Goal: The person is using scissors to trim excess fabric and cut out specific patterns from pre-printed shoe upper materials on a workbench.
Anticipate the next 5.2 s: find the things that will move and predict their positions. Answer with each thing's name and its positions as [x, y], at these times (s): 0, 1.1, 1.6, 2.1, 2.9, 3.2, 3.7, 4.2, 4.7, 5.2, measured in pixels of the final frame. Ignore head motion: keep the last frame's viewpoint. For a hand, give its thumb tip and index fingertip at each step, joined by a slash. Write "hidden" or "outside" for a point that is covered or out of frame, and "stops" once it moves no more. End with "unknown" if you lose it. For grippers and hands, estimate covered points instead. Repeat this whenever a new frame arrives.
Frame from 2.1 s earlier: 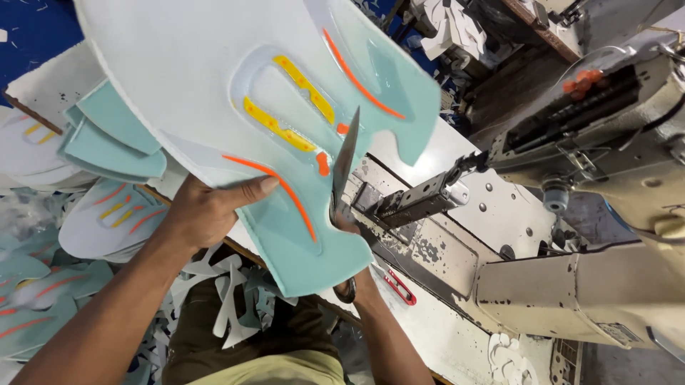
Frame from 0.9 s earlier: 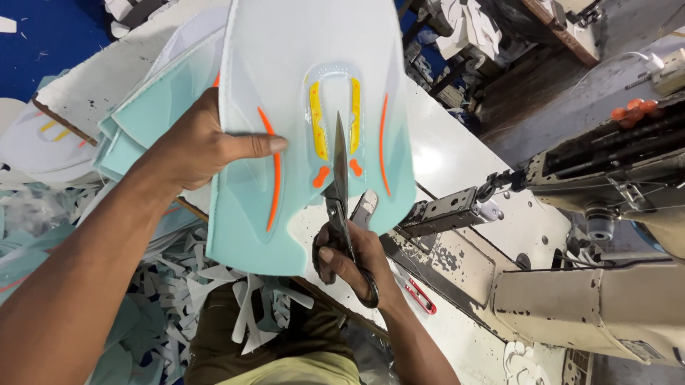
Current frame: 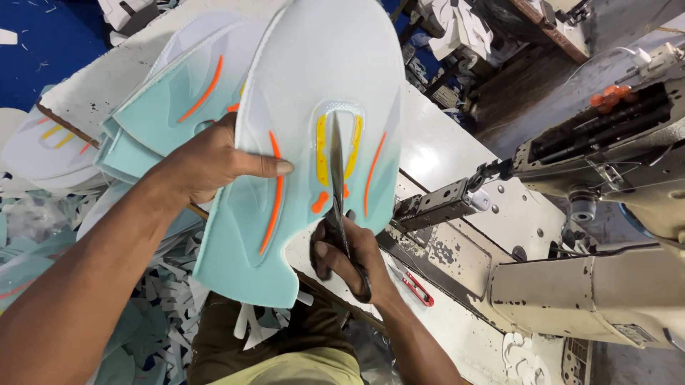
large black-handled scissors: [338, 214] [362, 208] [363, 190] [365, 190] [365, 220] [364, 213] [340, 217] [356, 198] [356, 186] [356, 183]
white and mint shoe upper: [316, 150] [345, 209] [368, 226] [391, 236] [392, 254] [394, 250] [379, 237] [375, 214] stops
left hand: [283, 170]/[285, 126] [324, 205]/[331, 178] [343, 217]/[341, 161] [326, 227]/[316, 180] [321, 239]/[318, 189] [327, 244]/[326, 203] [325, 243]/[320, 202] [340, 253]/[337, 206] [358, 252]/[343, 195] [348, 230]/[329, 180]
right hand: [318, 246]/[321, 245] [339, 257]/[338, 247] [353, 240]/[339, 248] [331, 257]/[325, 270] [341, 289]/[345, 276] [339, 289]/[344, 261] [337, 293]/[336, 272] [340, 279]/[340, 258] [350, 271]/[349, 253] [352, 262]/[350, 244]

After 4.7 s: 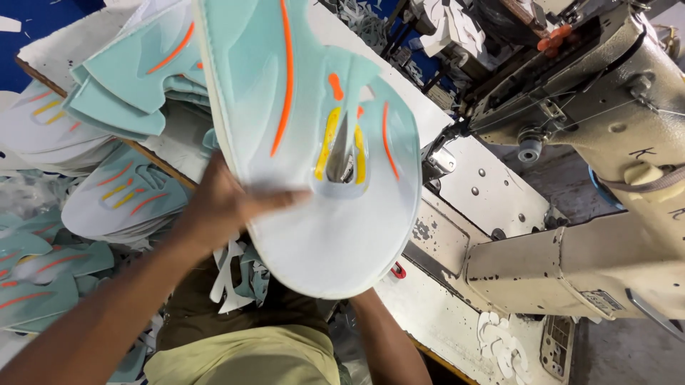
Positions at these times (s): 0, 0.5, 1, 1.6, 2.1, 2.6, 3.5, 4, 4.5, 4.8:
large black-handled scissors: [338, 171] [338, 169] [333, 176] [333, 180] [333, 179] [336, 175] [299, 215] [301, 229] [293, 238] [316, 221]
white and mint shoe upper: [321, 150] [314, 148] [315, 159] [316, 187] [289, 212] [285, 209] outside outside stops
white and mint shoe upper: [161, 53] [161, 53] [161, 53] [161, 53] [161, 53] [161, 53] [161, 53] [219, 64] [230, 29] [276, 124]
left hand: [301, 191]/[291, 140] [293, 171]/[277, 124] [294, 183]/[281, 140] [291, 210]/[281, 166] [250, 211]/[254, 141] [243, 200]/[249, 141] [74, 139]/[47, 95] [206, 81]/[168, 38] [205, 28]/outside [228, 166]/[236, 121]
right hand: [330, 255]/[330, 238] [332, 246]/[331, 230] [340, 247]/[338, 231] [346, 247]/[343, 232] [347, 243]/[341, 228] [348, 247]/[341, 232] [287, 249]/[294, 247] [288, 266]/[293, 261] [281, 279]/[279, 263] [300, 262]/[297, 243]

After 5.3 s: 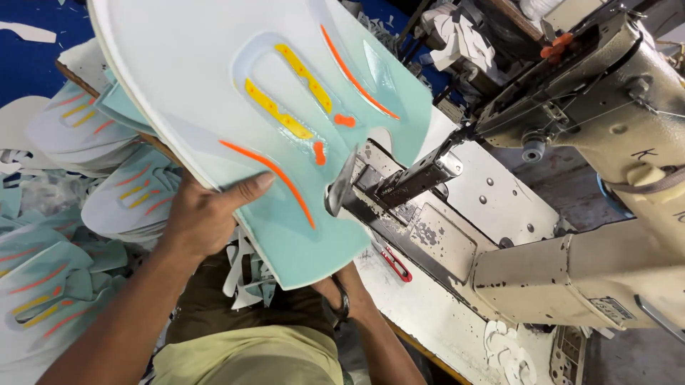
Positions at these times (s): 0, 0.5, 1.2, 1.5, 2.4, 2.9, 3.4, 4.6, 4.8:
large black-handled scissors: [334, 205] [341, 196] [344, 200] [342, 205] [340, 229] [334, 233] [328, 236] [329, 245] [333, 241]
white and mint shoe upper: [278, 112] [282, 112] [286, 121] [284, 125] [316, 149] [320, 156] [317, 165] [317, 180] [320, 176]
left hand: [265, 182]/[263, 155] [279, 188]/[275, 163] [278, 198]/[277, 169] [277, 201]/[277, 174] [265, 189]/[274, 152] [271, 178]/[275, 160] [274, 184]/[282, 160] [286, 180]/[289, 146] [292, 173]/[295, 143]
right hand: [306, 276]/[310, 243] [315, 262]/[317, 245] [323, 250]/[319, 239] [335, 241]/[324, 230] [329, 273]/[322, 264] [319, 277]/[312, 267] [313, 280]/[307, 267] [310, 286]/[311, 272] [324, 291]/[311, 269]

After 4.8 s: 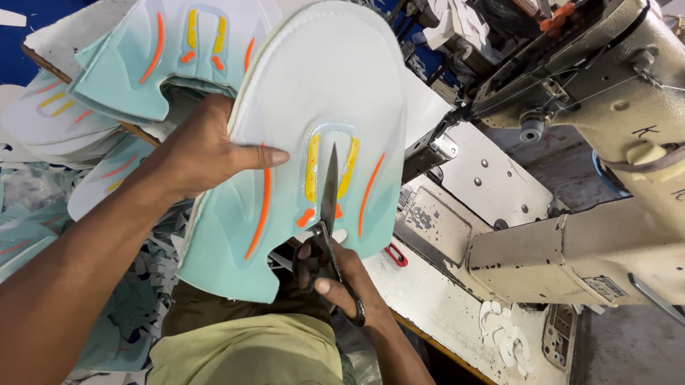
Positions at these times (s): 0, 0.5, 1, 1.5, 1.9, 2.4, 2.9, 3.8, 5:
large black-handled scissors: [326, 230] [320, 226] [322, 218] [329, 202] [321, 169] [320, 177] [322, 170] [312, 168] [320, 154]
white and mint shoe upper: [310, 163] [301, 163] [300, 178] [307, 189] [301, 186] [310, 194] [325, 181] [320, 159] [293, 126]
left hand: [282, 160]/[284, 129] [274, 157]/[279, 132] [280, 171]/[287, 143] [284, 185]/[287, 156] [274, 172]/[279, 132] [261, 170]/[259, 134] [252, 200]/[250, 162] [259, 183]/[257, 159] [271, 158]/[262, 134]
right hand: [318, 281]/[305, 258] [298, 261]/[298, 260] [296, 250]/[293, 233] [301, 238]/[305, 207] [296, 242]/[296, 219] [287, 232]/[285, 229] [309, 244]/[306, 234] [315, 236]/[306, 230] [317, 239]/[315, 223]

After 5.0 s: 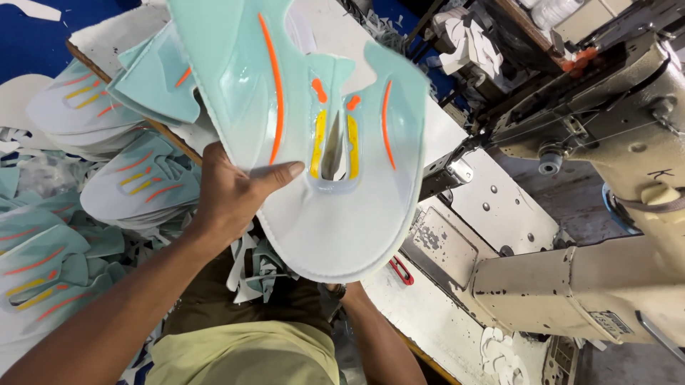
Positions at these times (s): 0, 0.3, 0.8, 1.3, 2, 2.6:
large black-handled scissors: [332, 166] [330, 177] [323, 171] [329, 182] [329, 177] [334, 178]
white and mint shoe upper: [319, 139] [310, 155] [302, 160] [308, 187] [290, 204] [292, 202]
left hand: [296, 168]/[289, 145] [288, 168]/[278, 134] [288, 174]/[277, 140] [290, 196]/[282, 156] [255, 197]/[268, 146] [257, 199]/[270, 149]
right hand: [324, 249]/[322, 233] [329, 244]/[327, 229] [333, 234]/[329, 218] [344, 230]/[338, 215] [357, 244]/[347, 231] [352, 255]/[350, 242]

